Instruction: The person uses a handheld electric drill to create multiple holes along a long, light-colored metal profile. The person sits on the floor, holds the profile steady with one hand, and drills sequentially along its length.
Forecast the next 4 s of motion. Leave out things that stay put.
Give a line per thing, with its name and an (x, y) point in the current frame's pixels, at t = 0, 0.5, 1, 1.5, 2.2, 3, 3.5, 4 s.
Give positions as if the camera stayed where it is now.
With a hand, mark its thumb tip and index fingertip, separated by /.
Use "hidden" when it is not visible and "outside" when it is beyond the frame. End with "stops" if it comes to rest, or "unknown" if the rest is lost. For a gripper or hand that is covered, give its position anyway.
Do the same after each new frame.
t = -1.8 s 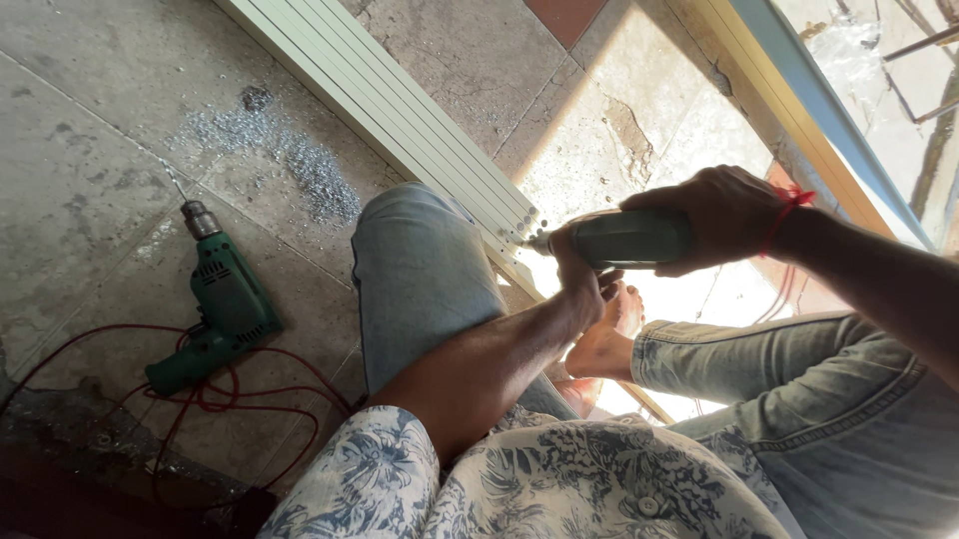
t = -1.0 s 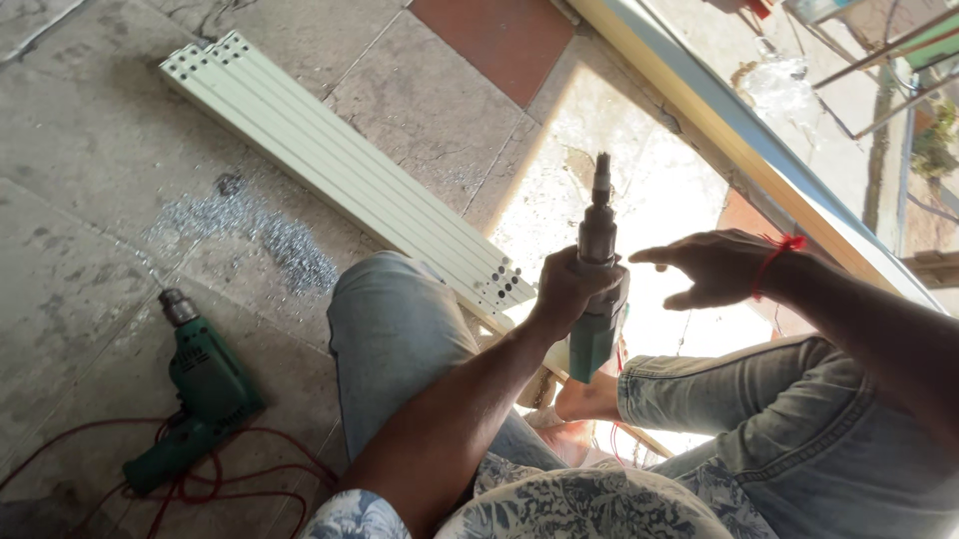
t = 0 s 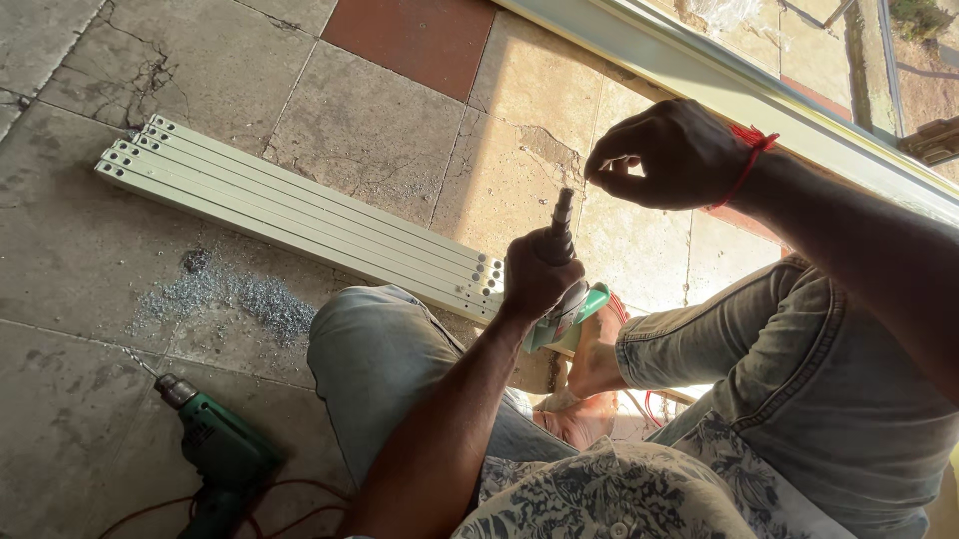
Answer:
green and grey electric drill with stubby bit: (559, 287) (561, 286) (562, 287) (567, 290) (571, 292) (568, 291) (558, 289) (578, 270)
left hand: (574, 263)/(569, 207) (583, 273)/(579, 268) (584, 275)/(579, 268) (587, 279)/(583, 277) (592, 284)/(585, 281) (591, 287)/(583, 281) (572, 254)/(561, 249) (512, 255)/(549, 258)
right hand: (597, 177)/(596, 173) (597, 211)/(579, 201) (598, 205)/(588, 196) (610, 223)/(596, 213) (625, 230)/(619, 218) (620, 223)/(630, 203) (619, 167)/(607, 146) (627, 300)/(552, 239)

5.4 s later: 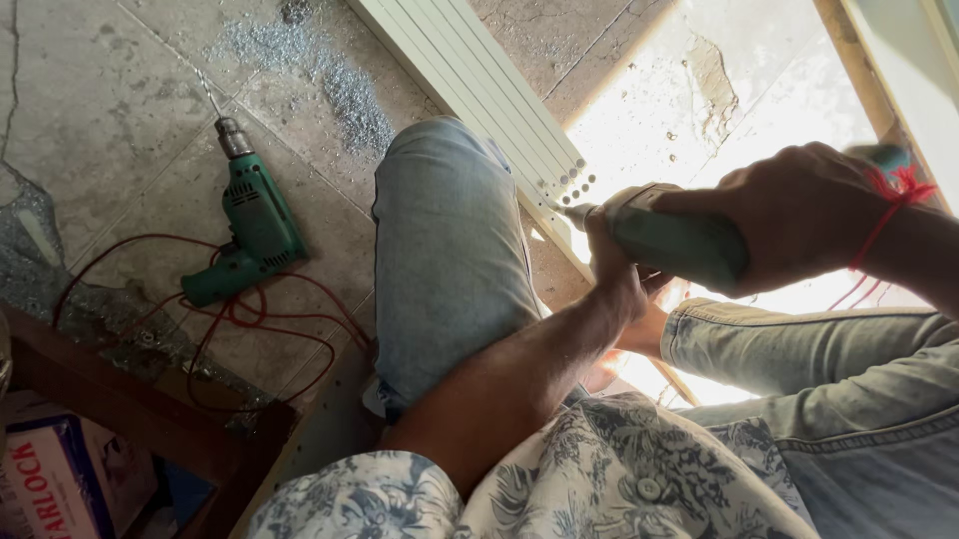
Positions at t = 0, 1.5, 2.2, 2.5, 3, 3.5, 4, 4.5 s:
green and grey electric drill with stubby bit: (674, 244) (717, 215) (690, 200) (678, 223) (688, 203) (682, 241) (666, 199) (667, 242)
left hand: (605, 206)/(643, 219) (630, 190)/(674, 211) (613, 185)/(659, 207) (605, 200)/(643, 215) (610, 189)/(653, 209) (611, 211)/(643, 224) (596, 190)/(641, 204) (598, 212)/(635, 219)
right hand: (717, 288)/(662, 210) (756, 267)/(698, 178) (743, 246)/(687, 166) (722, 272)/(671, 189) (738, 253)/(682, 173) (726, 300)/(668, 212) (711, 249)/(662, 168) (712, 294)/(656, 208)

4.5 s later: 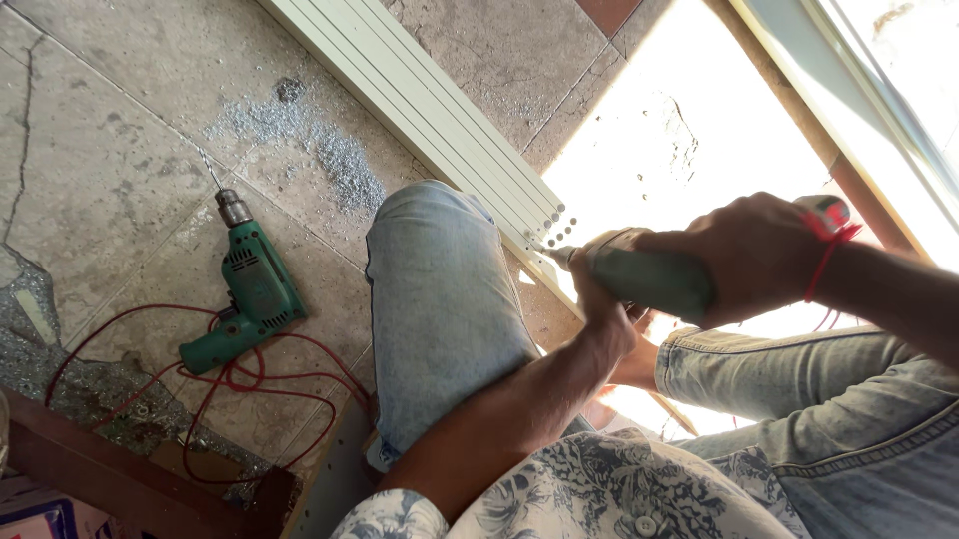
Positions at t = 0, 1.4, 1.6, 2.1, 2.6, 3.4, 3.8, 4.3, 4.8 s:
green and grey electric drill with stubby bit: (641, 275) (686, 250) (664, 238) (643, 299) (639, 289) (661, 250) (660, 239) (650, 212) (639, 214)
left hand: (575, 252)/(611, 256) (614, 215)/(642, 215) (635, 196)/(634, 183) (641, 256)/(628, 244) (629, 244)/(615, 234) (590, 213)/(623, 227) (593, 208)/(639, 227) (585, 197)/(630, 217) (573, 202)/(617, 219)
right hand: (686, 321)/(626, 246) (762, 317)/(697, 216) (743, 292)/(694, 211) (594, 201)/(576, 194) (572, 173)/(557, 168) (704, 309)/(658, 213) (687, 286)/(660, 201) (684, 252)/(659, 176) (675, 261)/(645, 189)

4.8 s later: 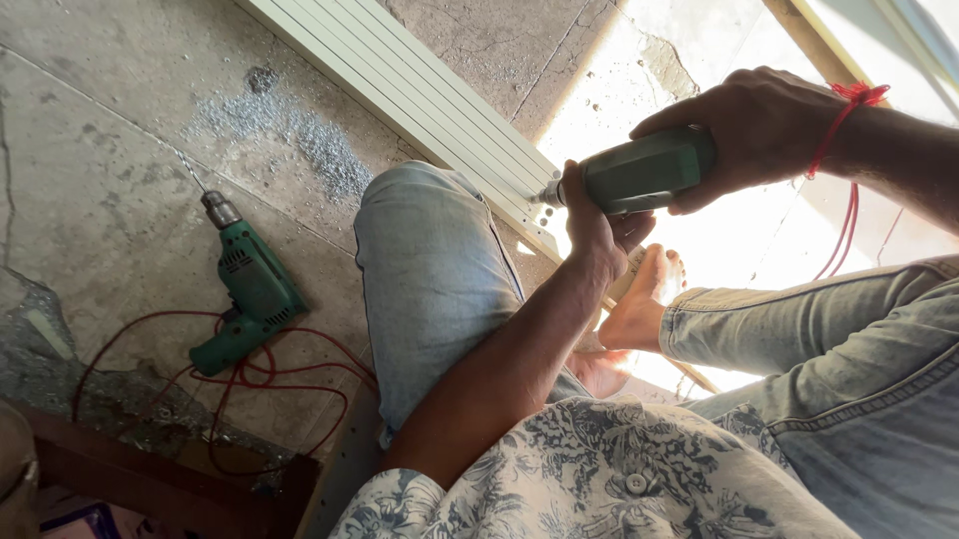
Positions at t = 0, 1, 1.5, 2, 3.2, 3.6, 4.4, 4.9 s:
green and grey electric drill with stubby bit: (635, 174) (645, 161) (629, 154) (627, 165) (640, 154) (631, 204) (652, 210) (625, 149)
green electric drill with thin twist bit: (258, 281) (243, 279) (207, 260) (217, 253) stops
left hand: (566, 167)/(615, 180) (280, 272)/(195, 280) (239, 248)/(150, 272) (617, 200)/(581, 113) (658, 203)/(614, 117) (645, 225)/(607, 158) (658, 216)/(619, 161) (633, 179)/(597, 127)
right hand: (673, 222)/(638, 147) (688, 196)/(653, 123) (668, 189)/(632, 129) (654, 211)/(631, 141) (670, 189)/(645, 125) (671, 249)/(633, 171) (691, 251)/(650, 175) (677, 185)/(622, 123)

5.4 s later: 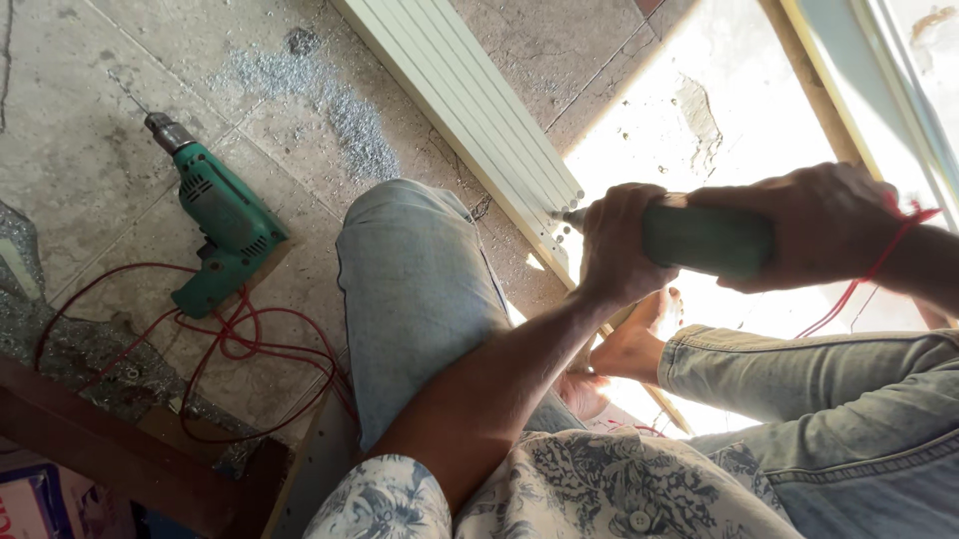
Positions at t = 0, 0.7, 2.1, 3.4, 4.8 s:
green and grey electric drill with stubby bit: (689, 237) (678, 205) (685, 241) (658, 193) (673, 212)
left hand: (673, 244)/(662, 192) (661, 222)/(646, 170) (613, 208)/(649, 235) (586, 193)/(640, 215) (600, 199)/(640, 221)
right hand: (722, 286)/(692, 204) (720, 247)/(674, 176) (720, 297)/(705, 207) (702, 233)/(671, 160) (715, 256)/(688, 178)

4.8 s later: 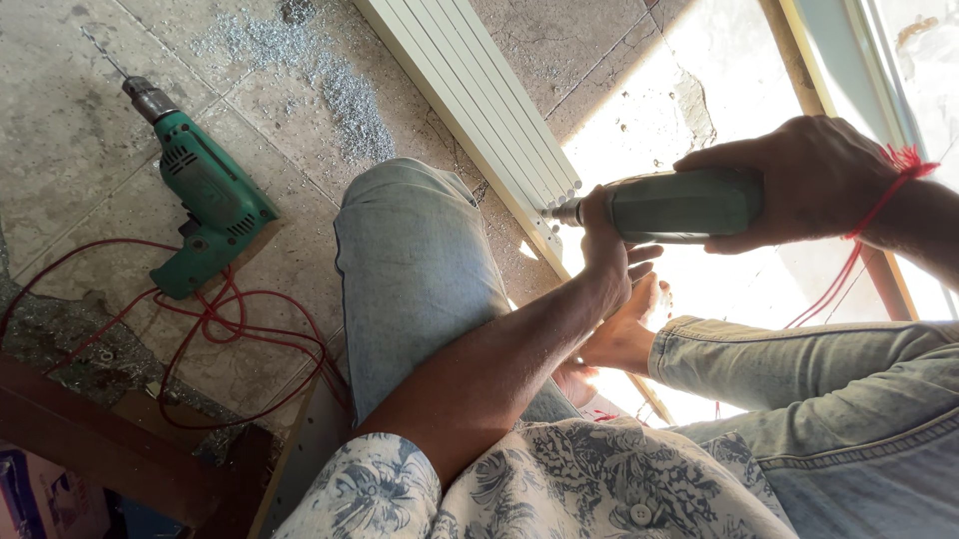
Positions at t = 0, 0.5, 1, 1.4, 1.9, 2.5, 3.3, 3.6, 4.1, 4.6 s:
green and grey electric drill with stubby bit: (670, 207) (659, 241) (660, 236) (687, 234) (654, 227) (619, 227) (616, 227) (619, 229) (630, 231) (631, 237)
left hand: (597, 191)/(634, 214) (590, 211)/(619, 228) (597, 204)/(625, 224) (627, 183)/(646, 193) (677, 240)/(686, 216) (653, 228)/(655, 212) (657, 218)/(645, 207) (656, 222)/(648, 212) (662, 233)/(654, 222) (659, 242)/(654, 231)
right hand: (712, 251)/(688, 172) (699, 290)/(673, 206) (702, 286)/(678, 198) (770, 318)/(721, 239) (735, 232)/(725, 186) (736, 215)/(728, 163) (769, 146)/(760, 138) (757, 158)/(737, 134) (755, 181)/(741, 164) (773, 201)/(796, 190)

